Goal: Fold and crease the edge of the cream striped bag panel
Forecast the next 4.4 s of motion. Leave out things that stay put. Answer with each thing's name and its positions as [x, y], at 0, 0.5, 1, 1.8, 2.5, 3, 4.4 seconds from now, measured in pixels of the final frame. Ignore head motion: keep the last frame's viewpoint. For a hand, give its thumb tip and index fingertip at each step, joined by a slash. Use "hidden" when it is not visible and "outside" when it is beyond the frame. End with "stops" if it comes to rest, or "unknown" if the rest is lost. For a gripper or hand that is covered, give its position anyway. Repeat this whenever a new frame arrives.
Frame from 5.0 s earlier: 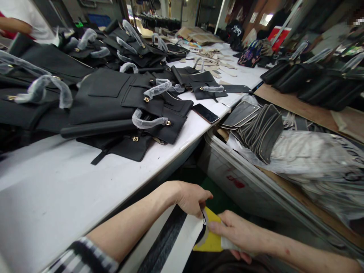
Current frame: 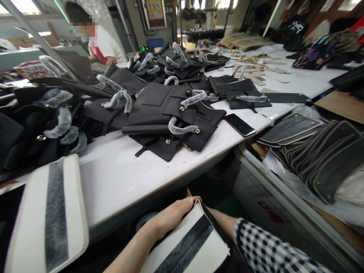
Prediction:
yellow notched creasing tool: [189, 193] hidden hidden [204, 195] [206, 197] [208, 200] [212, 221]
left hand: [195, 198]/[201, 198] [194, 202]/[199, 199] [194, 206]/[199, 201] [194, 209]/[193, 192] [194, 207]/[190, 215] [195, 207]/[188, 217] [196, 205]/[198, 210]

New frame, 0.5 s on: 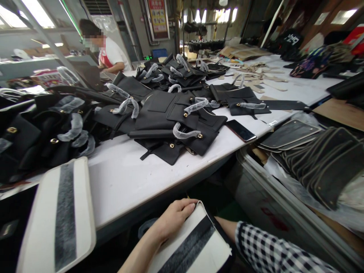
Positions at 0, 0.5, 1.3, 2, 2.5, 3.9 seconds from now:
yellow notched creasing tool: hidden hidden [207, 198] [209, 200] [211, 203] [215, 224]
left hand: [198, 204]/[202, 202] [198, 208]/[202, 203] [198, 211]/[196, 194] [198, 209]/[194, 217] [198, 209]/[192, 219] [200, 206]/[202, 213]

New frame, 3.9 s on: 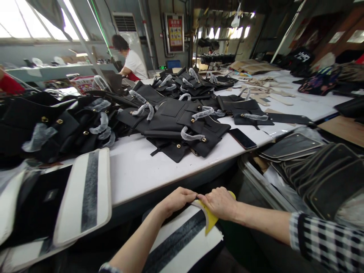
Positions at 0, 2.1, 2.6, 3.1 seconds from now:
yellow notched creasing tool: [210, 215] [105, 251] stops
right hand: [199, 196]/[209, 205] [73, 272]/[102, 244] outside/[100, 248] outside/[98, 252]

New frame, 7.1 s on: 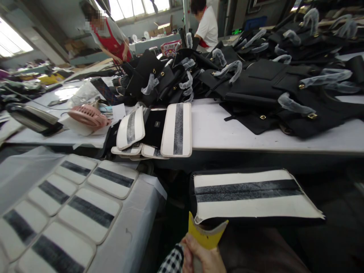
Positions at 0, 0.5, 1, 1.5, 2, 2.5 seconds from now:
yellow notched creasing tool: [207, 238] [206, 237] [207, 240] [209, 239] [209, 234] [210, 230]
right hand: [189, 235]/[184, 245] [191, 234]/[184, 239] [191, 234]/[182, 241] [193, 232]/[186, 248] [193, 230]/[189, 244] [195, 230]/[194, 249]

